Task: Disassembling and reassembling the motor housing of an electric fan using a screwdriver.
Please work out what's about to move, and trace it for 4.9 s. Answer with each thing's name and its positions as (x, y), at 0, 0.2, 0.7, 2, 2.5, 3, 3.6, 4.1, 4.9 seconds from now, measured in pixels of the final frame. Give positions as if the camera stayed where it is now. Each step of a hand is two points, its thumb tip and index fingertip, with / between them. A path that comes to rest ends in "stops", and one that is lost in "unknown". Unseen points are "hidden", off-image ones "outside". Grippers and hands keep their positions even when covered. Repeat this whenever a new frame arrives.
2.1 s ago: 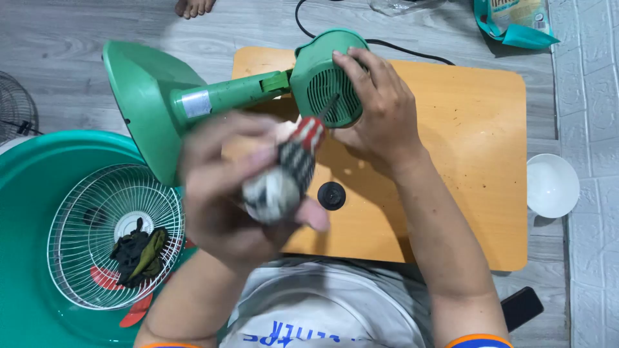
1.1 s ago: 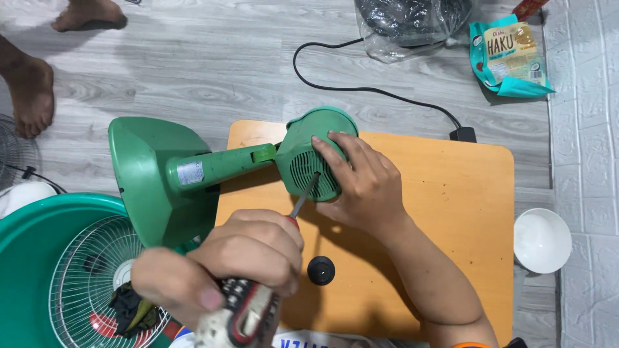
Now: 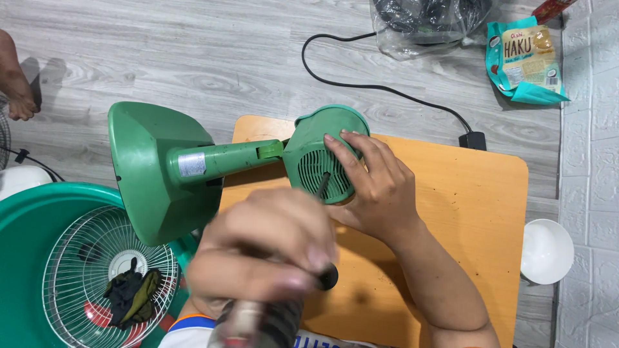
screwdriver with stars-and-stripes handle: (288, 256) (271, 256) (259, 262) (266, 225) (277, 230) (273, 240) (304, 263) (257, 233) (290, 285)
left hand: (305, 293)/(302, 285) (242, 318)/(232, 304) (212, 312)/(197, 296) (184, 317)/(197, 307) (176, 303)/(194, 337) (181, 335)/(172, 325) outside (219, 298)/(174, 278) (230, 347)/(243, 323)
right hand: (307, 196)/(329, 136) (318, 190)/(327, 137) (322, 190)/(326, 136) (319, 188)/(327, 133) (316, 188)/(325, 135) (321, 192)/(326, 137) stops

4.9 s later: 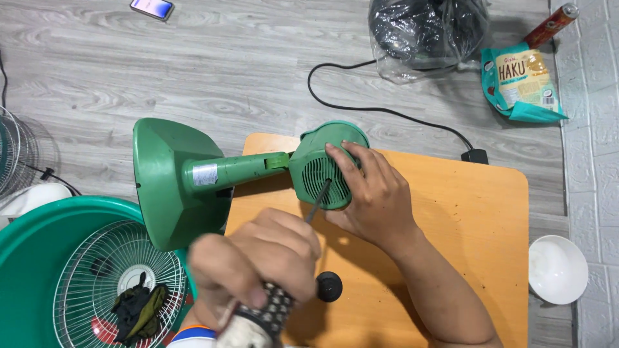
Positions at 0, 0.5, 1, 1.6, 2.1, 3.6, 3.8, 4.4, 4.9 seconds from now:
green electric fan body: (249, 168) (249, 167) (239, 162) (236, 156) (225, 159) (228, 158) (233, 161) (236, 156) (235, 155)
screwdriver with stars-and-stripes handle: (290, 261) (246, 228) (201, 222) (187, 166) (276, 149) (315, 137) (337, 125) (400, 97) (417, 95)
small silver screw: hidden hidden (286, 170) (283, 177) (327, 242) (372, 242) (379, 232) (335, 202) (331, 193)
left hand: (238, 307)/(249, 295) (196, 331)/(199, 247) (77, 265)/(83, 276) (60, 146)/(91, 126) (216, 80)/(254, 91) (212, 89)/(290, 64) (269, 93)/(289, 68) (324, 187)/(330, 172) (313, 156)/(329, 145)
right hand: (325, 199)/(331, 145) (326, 198)/(330, 146) (323, 196)/(325, 144) (303, 199)/(327, 143) (308, 195)/(320, 144) (336, 178)/(329, 124) (354, 165)/(357, 101) (382, 135)/(383, 98) (391, 131)/(398, 95)

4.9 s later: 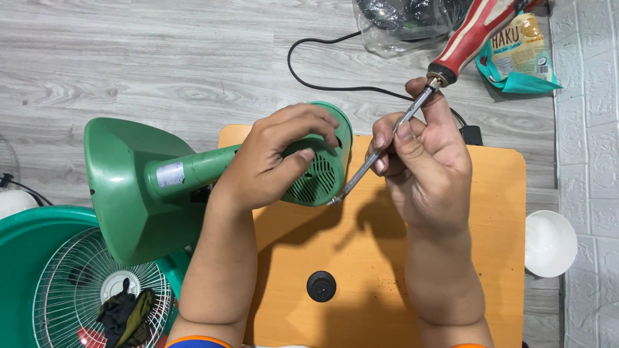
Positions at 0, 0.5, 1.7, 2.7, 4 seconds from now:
screwdriver with stars-and-stripes handle: (435, 83) (469, 86) (479, 148) (486, 152) (470, 178)
small silver screw: (334, 201) (331, 157) (331, 145) (320, 138) hidden
left hand: (312, 160)/(329, 145) (325, 161)/(330, 159) (327, 151)/(329, 146) (328, 158)/(335, 133) (334, 175)/(351, 141)
right hand: (403, 128)/(410, 82) (419, 113)/(443, 78) (406, 143)/(442, 148) (410, 154)/(447, 151) (571, 221)/(528, 160)

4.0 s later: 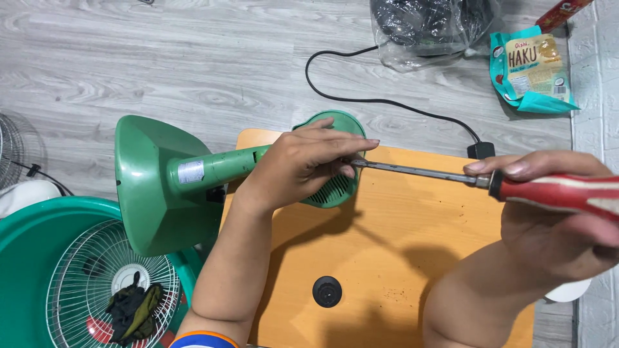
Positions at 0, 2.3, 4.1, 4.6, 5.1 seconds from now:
green electric fan body: (237, 164) (303, 137) hidden hidden (313, 173)
left hand: (352, 176)/(371, 144) (413, 114)/(405, 59) (117, 177)/(108, 168) (119, 175)/(108, 172) (95, 120)/(96, 112)
right hand: (591, 226)/(547, 167) (393, 177)/(407, 107) unknown

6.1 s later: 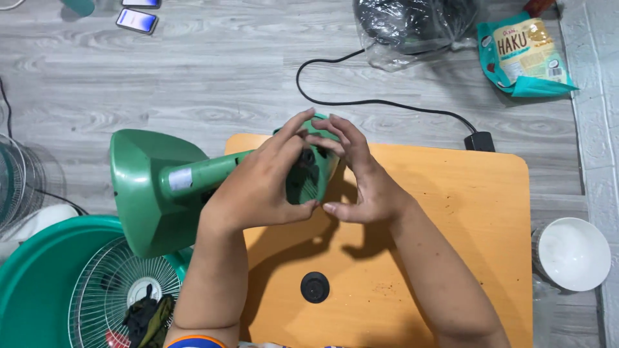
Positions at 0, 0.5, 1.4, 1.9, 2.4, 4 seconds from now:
green electric fan body: (224, 170) (230, 165) (217, 165) (216, 165) (215, 166) (205, 159)
small black stemmed knob: (308, 157) (320, 162) (340, 152) (338, 114) (363, 93) hidden
left hand: (311, 205)/(313, 146) (321, 208)/(316, 142) (288, 195)/(304, 126) (285, 197)/(309, 122) (267, 212)/(308, 134) (252, 219)/(296, 138)
right hand: (328, 205)/(330, 120) (316, 169)/(315, 154) (343, 147)/(342, 133) (336, 154)/(330, 142) (430, 101)/(427, 90) (385, 133)/(387, 133)

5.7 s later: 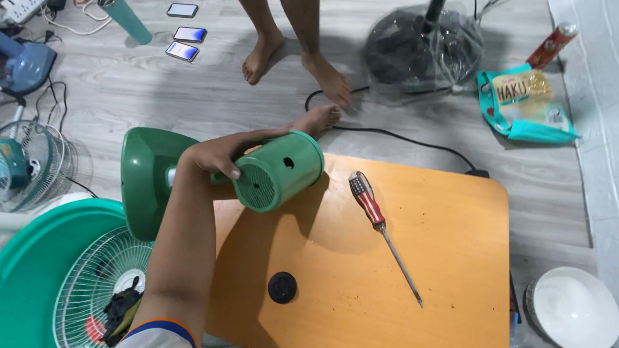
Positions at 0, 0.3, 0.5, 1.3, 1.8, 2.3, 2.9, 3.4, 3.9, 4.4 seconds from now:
green electric fan body: (208, 176) (215, 167) (213, 166) (208, 153) (211, 148) (214, 146) (219, 143) (215, 143) (215, 143) (217, 163)
small black stemmed knob: hidden hidden hidden (365, 224) (309, 174) (308, 178) (292, 183) (301, 172) (332, 170) (323, 179)
left hand: (238, 176)/(284, 129) (238, 169)/(285, 126) (244, 168)/(287, 125) (246, 180)/(289, 130) (234, 171)/(289, 138) (232, 182)/(291, 135) (227, 189)/(290, 135) (226, 189)/(288, 138) (226, 197)/(289, 135) (241, 216)/(268, 138)

